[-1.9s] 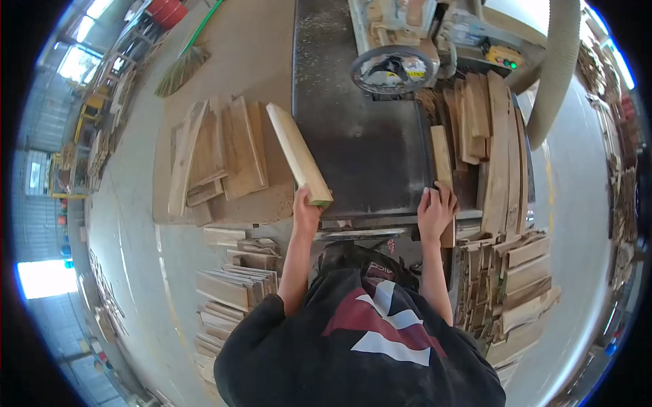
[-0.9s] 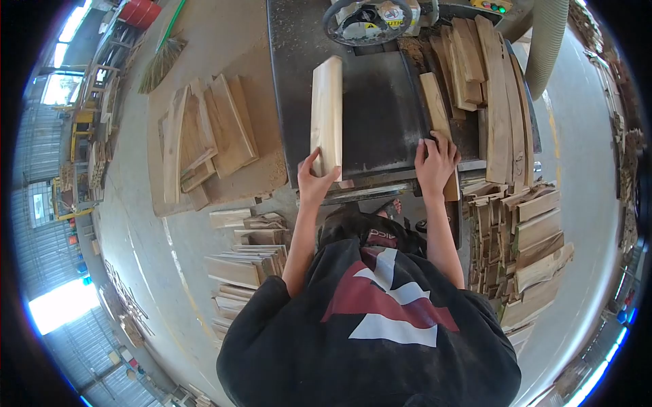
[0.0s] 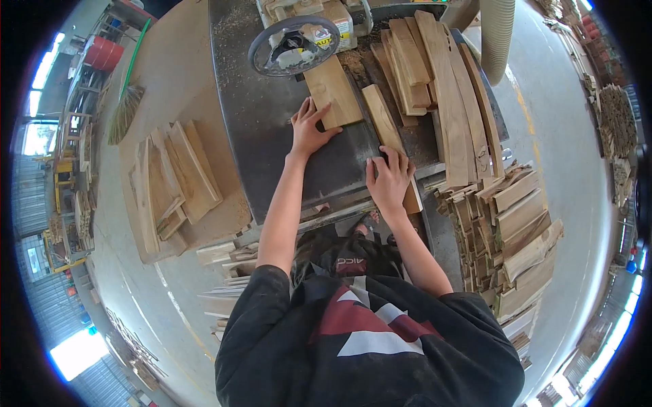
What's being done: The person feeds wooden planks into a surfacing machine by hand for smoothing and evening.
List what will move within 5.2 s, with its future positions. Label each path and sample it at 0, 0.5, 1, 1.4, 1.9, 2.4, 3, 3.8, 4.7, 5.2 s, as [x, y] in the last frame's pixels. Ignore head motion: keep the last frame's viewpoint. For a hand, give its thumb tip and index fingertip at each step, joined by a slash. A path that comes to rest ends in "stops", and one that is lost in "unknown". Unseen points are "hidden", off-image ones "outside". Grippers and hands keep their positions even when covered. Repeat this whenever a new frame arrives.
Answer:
pale plank with green end: [331, 90] [324, 73] hidden hidden hidden hidden hidden hidden hidden hidden
long knotty plank: [145, 195] [145, 195] [145, 195] [145, 195] [147, 193] [234, 161] [324, 143] [338, 99] [331, 88] [337, 92]
left hand: [340, 131]/[330, 103] [331, 105]/[307, 86] [314, 75]/[306, 88] [287, 152]/[281, 152] [160, 214]/[144, 211] [262, 200]/[242, 191] [353, 188]/[317, 158] [357, 113]/[323, 102] [346, 103]/[315, 89] [339, 103]/[320, 92]
right hand: [372, 162]/[377, 162] [369, 163]/[375, 167] [368, 160]/[374, 166] [365, 157]/[370, 155] [368, 153]/[375, 155] [368, 159]/[373, 158] [353, 207]/[353, 221] [361, 148]/[356, 166] [356, 131]/[347, 144] [357, 129]/[349, 143]

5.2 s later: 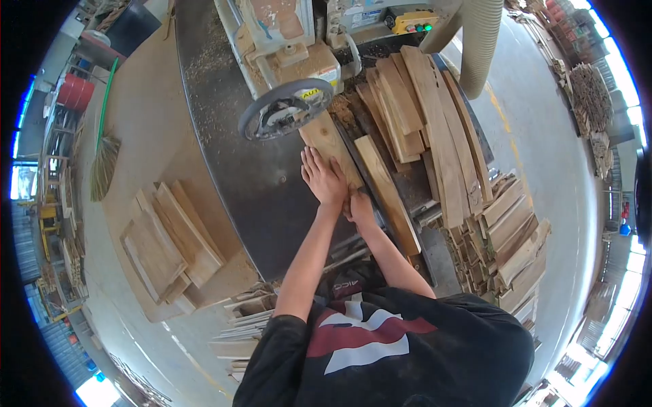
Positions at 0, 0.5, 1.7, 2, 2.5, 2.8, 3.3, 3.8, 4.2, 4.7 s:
long knotty plank: [328, 144] [329, 148] [316, 127] [313, 130] [312, 125] [311, 121] hidden hidden hidden hidden
broad brown plank: [186, 235] [186, 235] [186, 235] [186, 235] [186, 230] [185, 231] [209, 236] [255, 235] [270, 233] [285, 203]
left hand: [333, 158]/[312, 147] [329, 158]/[310, 147] [317, 169]/[300, 147] [317, 205]/[306, 189] [214, 250]/[189, 265] [213, 255]/[186, 269] [255, 264]/[220, 268] [305, 279]/[268, 274] [276, 295]/[267, 281] [325, 239]/[276, 233]
right hand: [353, 182]/[347, 197] [353, 184]/[346, 199] [335, 147]/[331, 165] [337, 147]/[332, 164] [332, 130]/[327, 145] [314, 112]/[312, 125] [323, 205]/[322, 207] [329, 268]/[337, 277] [345, 271]/[339, 284] [336, 220]/[340, 203]

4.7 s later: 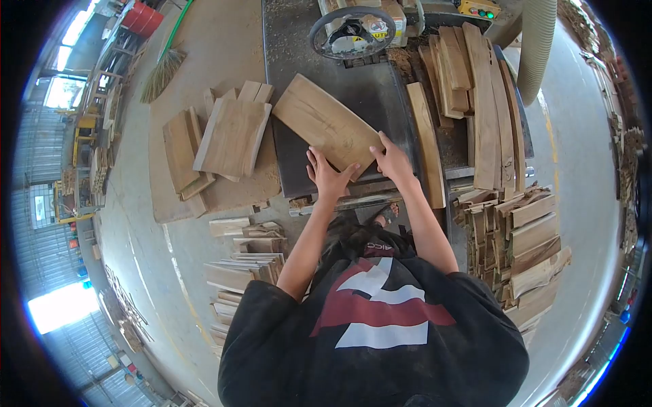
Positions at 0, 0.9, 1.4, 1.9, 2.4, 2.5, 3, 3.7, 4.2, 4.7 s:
broad brown plank: [329, 126] [375, 97] [363, 68] [360, 60] hidden hidden hidden hidden hidden hidden
wide square board with gray edge: [232, 136] [232, 136] [232, 136] [232, 136] [240, 138] [245, 136] [287, 132] [360, 112] [351, 77] [340, 44]
left hand: [357, 165]/[313, 146] [371, 157]/[347, 111] [360, 104]/[338, 67] [274, 96]/[264, 92] [238, 156]/[225, 149] [224, 151]/[203, 148] [287, 166]/[257, 158] [349, 162]/[326, 134] [344, 119]/[320, 95] [337, 84]/[315, 69]
right hand: [372, 149]/[380, 137] [395, 144]/[384, 159] [384, 96]/[377, 108] [377, 65]/[368, 76] [366, 114]/[364, 114] [369, 124]/[365, 125] [361, 134]/[366, 130] [393, 146]/[382, 161] [387, 100]/[380, 112] [373, 73]/[366, 82]

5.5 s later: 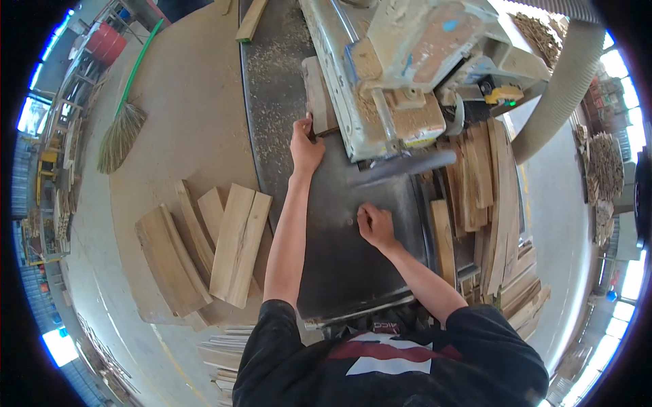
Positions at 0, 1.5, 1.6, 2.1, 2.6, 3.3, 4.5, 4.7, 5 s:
long knotty plank: [252, 18] [315, 136] [335, 156] [378, 243] [419, 231] [403, 181] hidden hidden hidden
wide square board with gray edge: [322, 95] [299, 26] [299, 26] hidden hidden hidden hidden hidden hidden
left hand: [314, 136]/[305, 121] [329, 178]/[322, 174] [349, 199]/[342, 195] [383, 288]/[380, 261] [412, 271]/[409, 236] [390, 200]/[389, 182] [294, 271]/[273, 257] [252, 279]/[214, 262] [256, 277]/[221, 263]
right hand: [361, 210]/[362, 214] [378, 227]/[377, 229] [383, 238]/[381, 240] [398, 276]/[395, 292] [421, 262]/[416, 276] [406, 187]/[398, 199] [414, 262]/[420, 238] [423, 276]/[452, 251] [436, 258]/[470, 236]

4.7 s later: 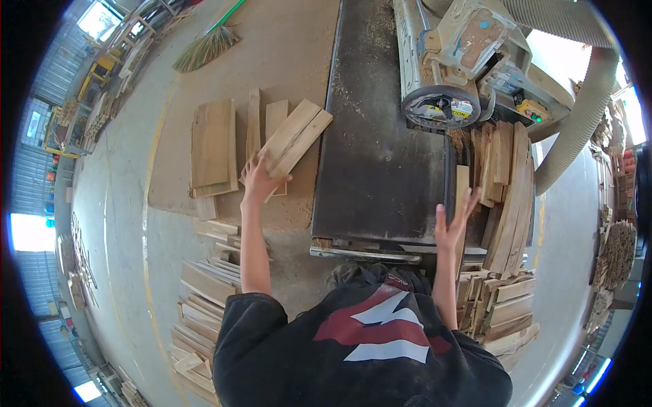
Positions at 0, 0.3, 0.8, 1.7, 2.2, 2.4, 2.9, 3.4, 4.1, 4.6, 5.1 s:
plank with lengthwise crack: [287, 146] [290, 141] [289, 140] [335, 191] [378, 191] [393, 189] [404, 180] [406, 178] [409, 179] [410, 187] [413, 186]
left hand: [287, 176]/[262, 148] [291, 177]/[267, 152] [294, 176]/[269, 154] [337, 223]/[322, 203] [371, 230]/[351, 194] [385, 227]/[367, 191] [404, 215]/[384, 181] [406, 211]/[386, 177] [378, 159]/[371, 136] [361, 40]/[341, 24] [365, 50]/[341, 28]
right hand: [441, 203]/[469, 186] [454, 198]/[486, 190] [448, 192]/[463, 182] [372, 233]/[372, 217] [390, 249]/[398, 226] [401, 245]/[409, 227] [420, 226]/[424, 214] [423, 223]/[425, 211] [423, 223]/[424, 215] [424, 224]/[420, 222] [424, 227]/[419, 227]

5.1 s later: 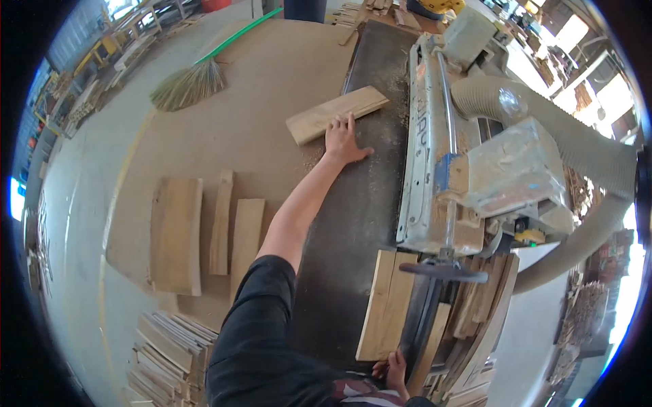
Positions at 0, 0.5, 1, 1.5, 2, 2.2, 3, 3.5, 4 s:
broad brown plank: [336, 114] [334, 266] [320, 261] stops
plank with lengthwise crack: [387, 306] [387, 306] [389, 317] [400, 309] [406, 301] [404, 301] [401, 304] [380, 318] [379, 320]
left hand: [369, 150]/[347, 112] [334, 299]/[342, 290] [356, 367]/[373, 337] [365, 353]/[385, 324] [369, 339]/[391, 311] [369, 339]/[391, 311] [397, 328]/[393, 304] [370, 349]/[363, 328] [370, 352]/[364, 330]
right hand: [392, 353]/[387, 350] [393, 352]/[395, 340] [392, 359]/[395, 346] [402, 348]/[402, 335] [407, 336]/[407, 323] [407, 334]/[407, 321] [428, 359]/[450, 349] [431, 360]/[457, 353] [422, 360]/[453, 354]

